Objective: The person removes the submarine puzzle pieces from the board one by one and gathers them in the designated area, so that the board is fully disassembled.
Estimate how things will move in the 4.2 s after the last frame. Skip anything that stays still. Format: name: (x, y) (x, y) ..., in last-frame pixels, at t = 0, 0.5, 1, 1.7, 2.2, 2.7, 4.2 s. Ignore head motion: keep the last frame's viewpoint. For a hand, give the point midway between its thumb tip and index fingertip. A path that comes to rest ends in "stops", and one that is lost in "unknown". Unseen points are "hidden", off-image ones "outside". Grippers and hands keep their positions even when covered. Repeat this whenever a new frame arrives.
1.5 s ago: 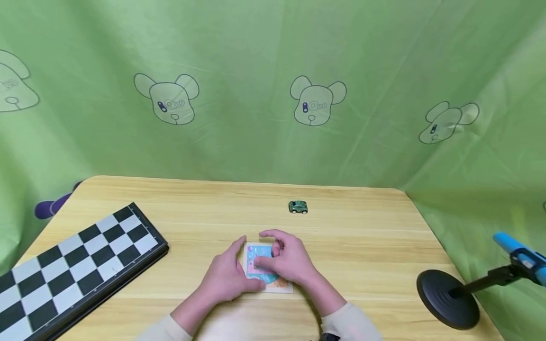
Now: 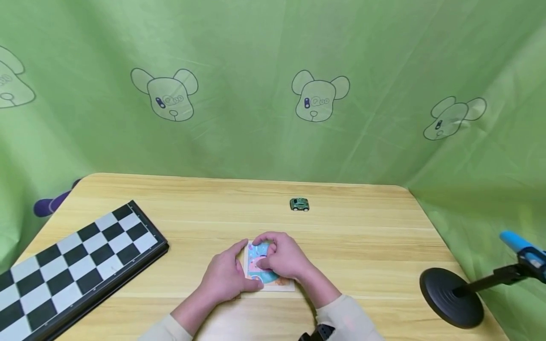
blue and purple corner puzzle piece: (255, 250) (255, 249) (255, 250) (255, 251) (254, 253) (259, 249) (306, 247)
right hand: (269, 254) (270, 253) (271, 252) (272, 253) (272, 255) (276, 250) (322, 248)

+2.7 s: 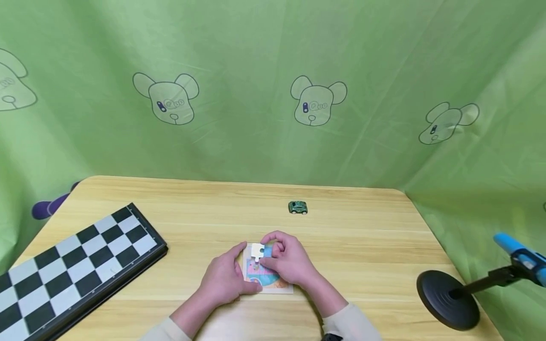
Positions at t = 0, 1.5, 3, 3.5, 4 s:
blue and purple corner puzzle piece: (258, 251) (304, 249) stops
right hand: (275, 252) (320, 250) (305, 250) (283, 254) (272, 257)

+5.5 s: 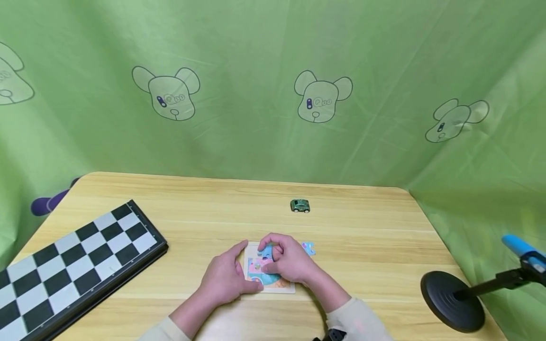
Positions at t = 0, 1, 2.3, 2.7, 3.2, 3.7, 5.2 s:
blue edge puzzle piece: (266, 252) (266, 254) (282, 250) (298, 248) (314, 248) (326, 248) (326, 250)
right hand: (274, 259) (282, 255) (300, 251) (315, 251) (331, 249) (342, 248) (332, 252)

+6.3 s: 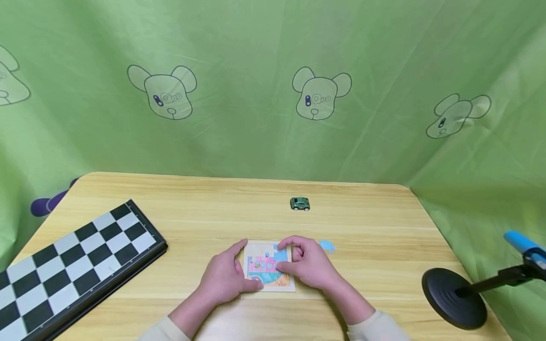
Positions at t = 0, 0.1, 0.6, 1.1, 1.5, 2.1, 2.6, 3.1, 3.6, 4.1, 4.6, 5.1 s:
light blue corner puzzle piece: (281, 253) (281, 253) (280, 255) (280, 255) (280, 254) (274, 253) (275, 253) (271, 256) (270, 256) (271, 259) (285, 253) (316, 247)
right hand: (291, 256) (289, 257) (288, 259) (287, 258) (287, 258) (287, 256) (292, 260) (289, 259) (287, 257) (288, 257) (303, 255) (334, 248)

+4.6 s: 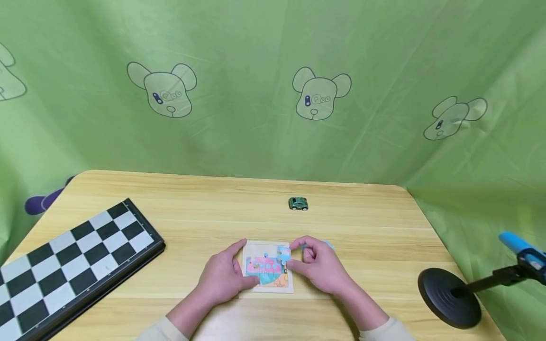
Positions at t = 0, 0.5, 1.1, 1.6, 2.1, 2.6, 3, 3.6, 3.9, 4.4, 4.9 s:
light blue corner puzzle piece: (284, 253) (315, 247) (342, 248) stops
right hand: (302, 255) (332, 248) (358, 247) (358, 247) (358, 248) (351, 248) (325, 249) (286, 251) (274, 258) (273, 263) (273, 264)

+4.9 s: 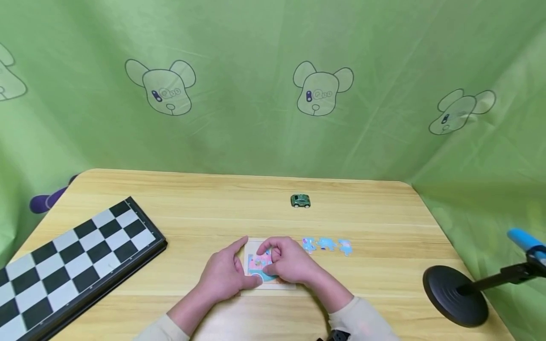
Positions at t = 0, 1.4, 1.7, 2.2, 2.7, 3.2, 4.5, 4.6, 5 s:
pink and blue puzzle piece: (255, 261) (256, 258) (255, 259) (255, 259) (258, 257) (279, 258) (312, 263) stops
right hand: (275, 261) (273, 258) (272, 259) (272, 259) (274, 257) (295, 259) (327, 263) stops

